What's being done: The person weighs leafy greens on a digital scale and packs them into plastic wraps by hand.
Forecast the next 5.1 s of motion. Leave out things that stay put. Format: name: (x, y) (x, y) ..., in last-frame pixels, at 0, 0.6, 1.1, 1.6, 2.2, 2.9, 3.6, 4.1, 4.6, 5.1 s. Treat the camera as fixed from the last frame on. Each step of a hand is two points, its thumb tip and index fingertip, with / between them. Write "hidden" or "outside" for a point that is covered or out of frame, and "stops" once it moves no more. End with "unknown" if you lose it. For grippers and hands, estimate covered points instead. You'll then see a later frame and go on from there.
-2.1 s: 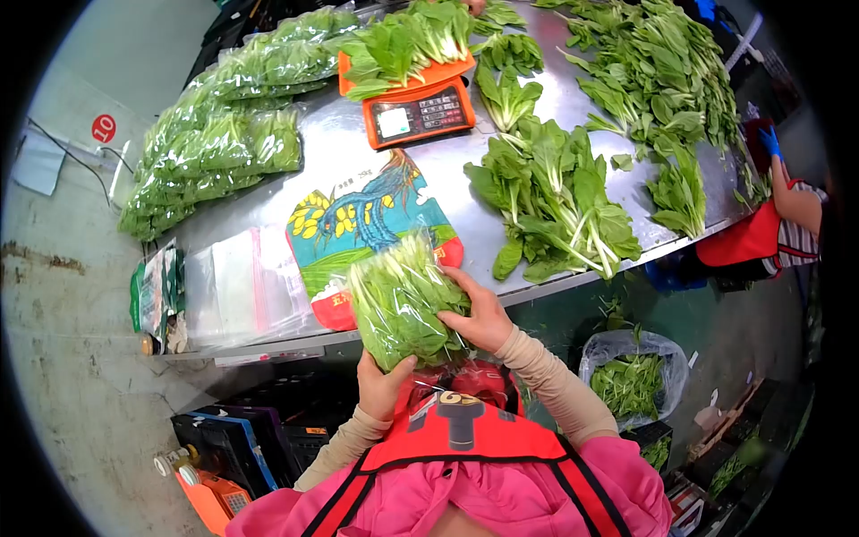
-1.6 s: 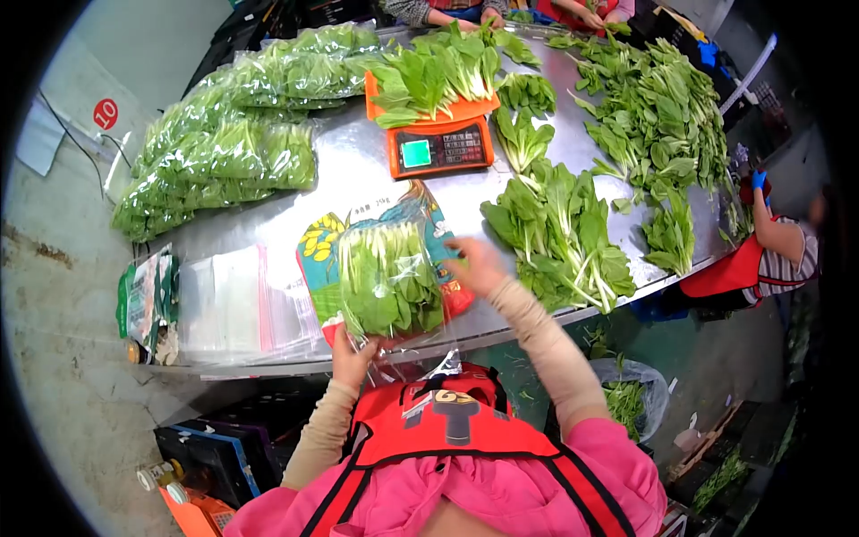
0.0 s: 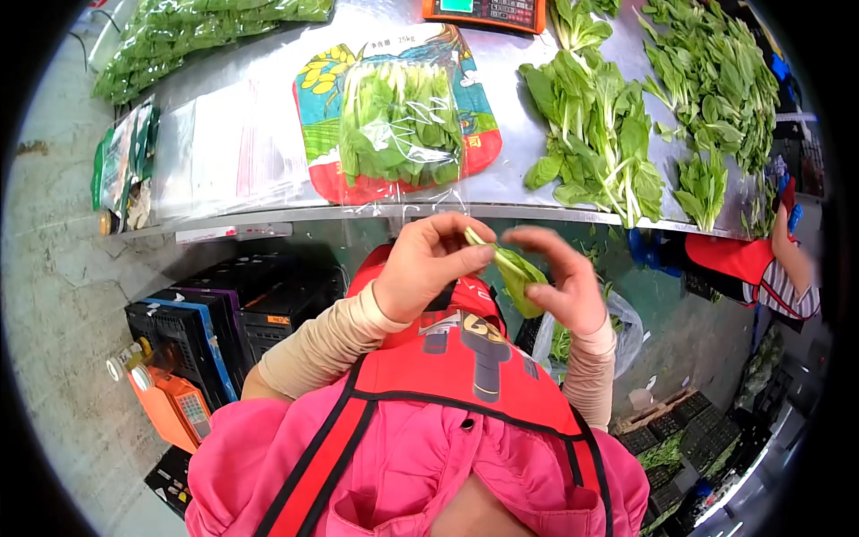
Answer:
single bok choy sprig: (514, 273) (500, 295) (455, 294) (420, 276) (406, 222) (431, 162) (451, 158) hidden hidden hidden
left hand: (486, 254)/(489, 242) (397, 253)/(412, 223) (404, 248)/(414, 219) (395, 217)/(406, 195) (403, 200)/(418, 184) (414, 196)/(423, 186) (426, 202)/(429, 196) (436, 207)/(438, 203) stops
right hand: (527, 288)/(520, 239) (508, 304)/(497, 289) (463, 299)/(453, 288) (429, 280)/(421, 272) (415, 203)/(407, 194) (422, 193)/(427, 182) (458, 169)/(463, 164) (446, 136)/(449, 131) (451, 151)/(456, 137) (440, 123)/(450, 109)

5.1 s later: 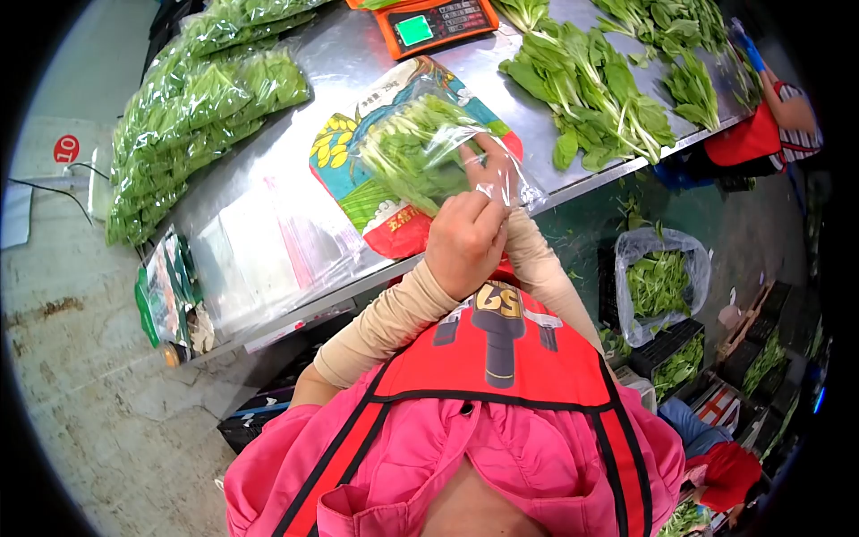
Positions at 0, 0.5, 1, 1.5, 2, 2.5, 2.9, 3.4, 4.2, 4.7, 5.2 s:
clear plastic bag of leafy greens: (425, 150) (422, 149) (416, 148) (417, 150) (423, 154) (432, 157) (436, 161) (432, 161) (428, 196) (431, 194) (441, 207)
left hand: (499, 222)/(502, 215) (498, 221)/(502, 214) (494, 222)/(497, 215) (499, 228)/(501, 221) (505, 233)/(508, 225) (504, 239)/(511, 230) (497, 285)/(516, 263) (434, 227)/(393, 212) (466, 303)/(469, 297) (395, 285)/(397, 292) (372, 314)/(360, 298)
right hand: (464, 148)/(466, 132) (452, 150)/(462, 138) (446, 140)/(453, 127) (445, 181)/(457, 164) (470, 186)/(487, 172) (487, 181)/(490, 180) (587, 198)/(586, 195) (513, 185)/(515, 180) (401, 215)/(412, 209) (506, 252)/(508, 262) (565, 249)/(564, 238)

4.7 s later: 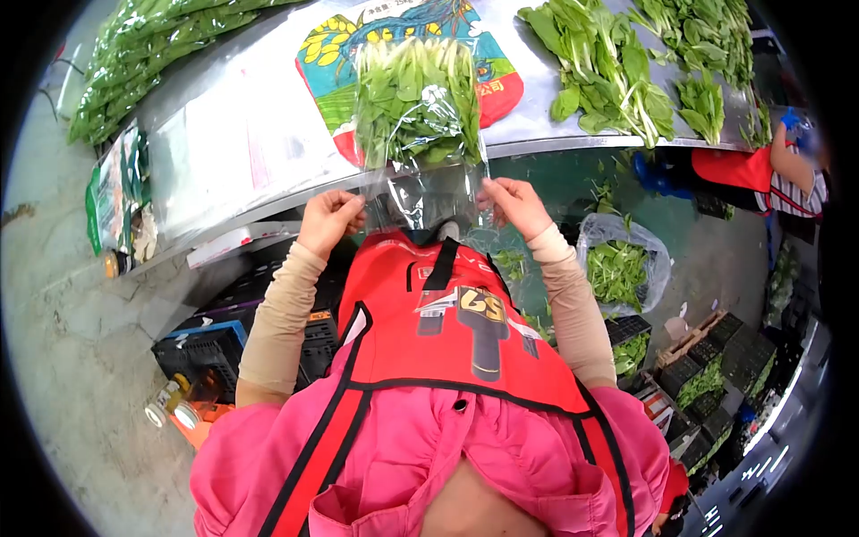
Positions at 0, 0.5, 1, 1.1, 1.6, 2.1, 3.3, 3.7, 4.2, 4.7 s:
clear plastic bag of leafy greens: (419, 107) (427, 123) (426, 121) (427, 125) (425, 107) (423, 118) (415, 110) (421, 92) (376, 71) (340, 10)
left hand: (359, 195)/(360, 205) (328, 224)/(318, 204) (369, 218)/(372, 214) (365, 211)/(361, 211) (342, 107)/(341, 122) (358, 133)/(356, 148) (395, 141)/(374, 109) (379, 101)/(383, 109) (317, 97)/(339, 94) (324, 37)/(325, 38)
right hand: (486, 183)/(485, 196) (548, 196)/(549, 185) (505, 202)/(501, 189) (510, 194)/(509, 181) (518, 96)/(518, 105) (526, 129)/(530, 125) (470, 144)/(486, 127) (491, 97)/(477, 93) (420, 46)/(430, 22) (456, 19)/(455, 15)

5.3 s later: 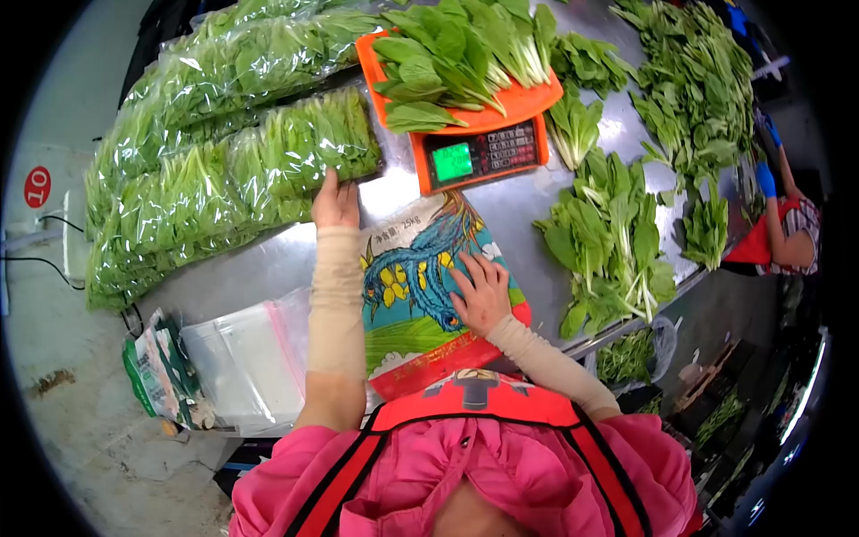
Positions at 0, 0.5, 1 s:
left hand: (324, 171)/(324, 169) (422, 305)/(415, 281) (418, 306)/(413, 285)
right hand: (456, 296)/(455, 271) (465, 284)/(467, 266) (563, 156)/(579, 146)

